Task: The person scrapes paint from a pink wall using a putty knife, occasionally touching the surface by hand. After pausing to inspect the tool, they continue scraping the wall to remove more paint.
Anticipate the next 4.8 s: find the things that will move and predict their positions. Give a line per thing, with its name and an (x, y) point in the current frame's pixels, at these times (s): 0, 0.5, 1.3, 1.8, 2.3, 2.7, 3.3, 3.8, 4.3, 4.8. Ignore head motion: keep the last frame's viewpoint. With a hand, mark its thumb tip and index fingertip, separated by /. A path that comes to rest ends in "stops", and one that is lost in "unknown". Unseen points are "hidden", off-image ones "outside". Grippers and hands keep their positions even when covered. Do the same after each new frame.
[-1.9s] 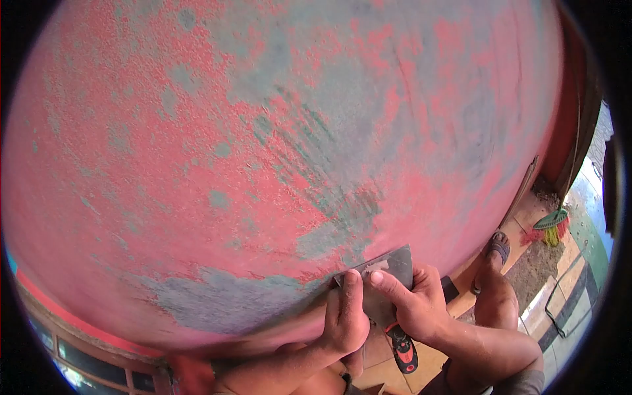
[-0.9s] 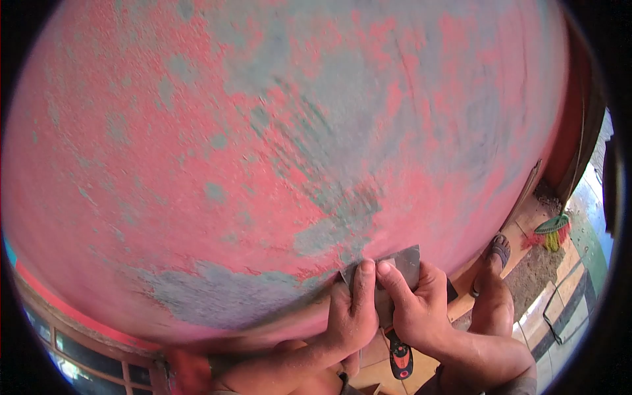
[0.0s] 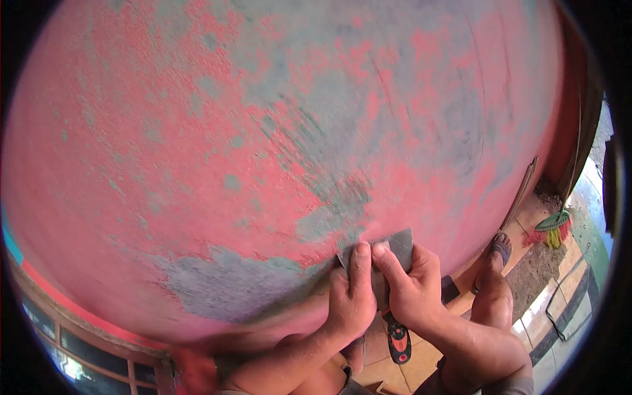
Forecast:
left hand: (357, 247)/(383, 259) (363, 250)/(385, 261) (370, 257)/(395, 256) (364, 251)/(390, 256) (362, 248)/(386, 258) (367, 248)/(387, 258) (363, 245)/(385, 250) (357, 247)/(383, 257) (356, 251)/(376, 259) (356, 253)/(371, 261)

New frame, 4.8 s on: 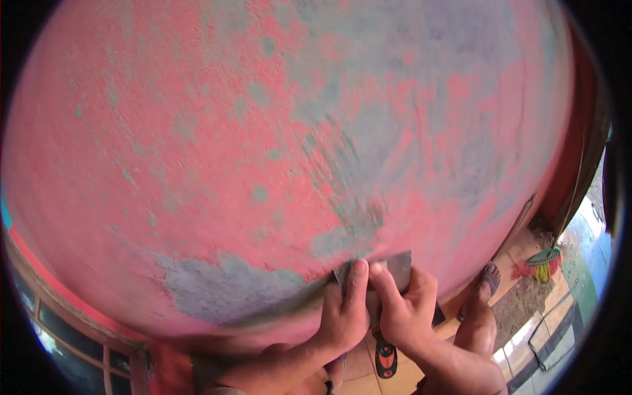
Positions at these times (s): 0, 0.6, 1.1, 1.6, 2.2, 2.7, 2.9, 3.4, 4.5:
left hand: (360, 272)/(371, 281) (358, 271)/(374, 284) (366, 264)/(384, 274) (362, 266)/(377, 276) (371, 261)/(385, 275) (370, 264)/(384, 273) (366, 272)/(380, 279) (361, 274)/(380, 286) (367, 263)/(392, 271)
right hand: (375, 274)/(373, 285) (375, 271)/(373, 283) (381, 266)/(379, 277) (381, 269)/(376, 280) (385, 266)/(380, 277) (388, 266)/(383, 277) (382, 274)/(378, 283) (371, 281)/(371, 290) (380, 263)/(381, 277)

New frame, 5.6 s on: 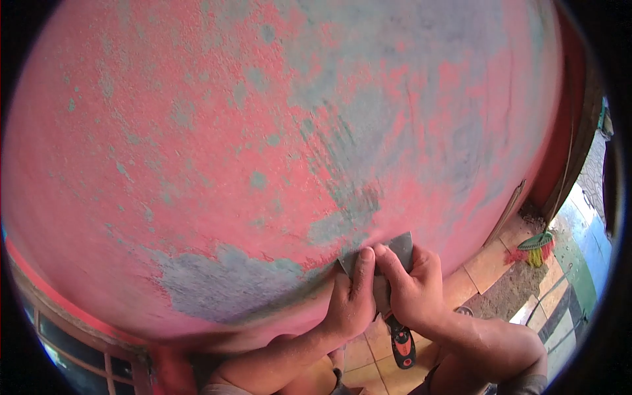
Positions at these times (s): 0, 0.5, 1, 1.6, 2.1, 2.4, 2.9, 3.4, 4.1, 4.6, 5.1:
left hand: (363, 251)/(385, 260) (365, 253)/(379, 255) (364, 254)/(383, 261) (367, 251)/(383, 256) (366, 248)/(383, 258) (364, 245)/(385, 255) (358, 256)/(377, 262) (356, 255)/(377, 266) (356, 254)/(375, 266) (350, 254)/(370, 263) (359, 254)/(378, 268)

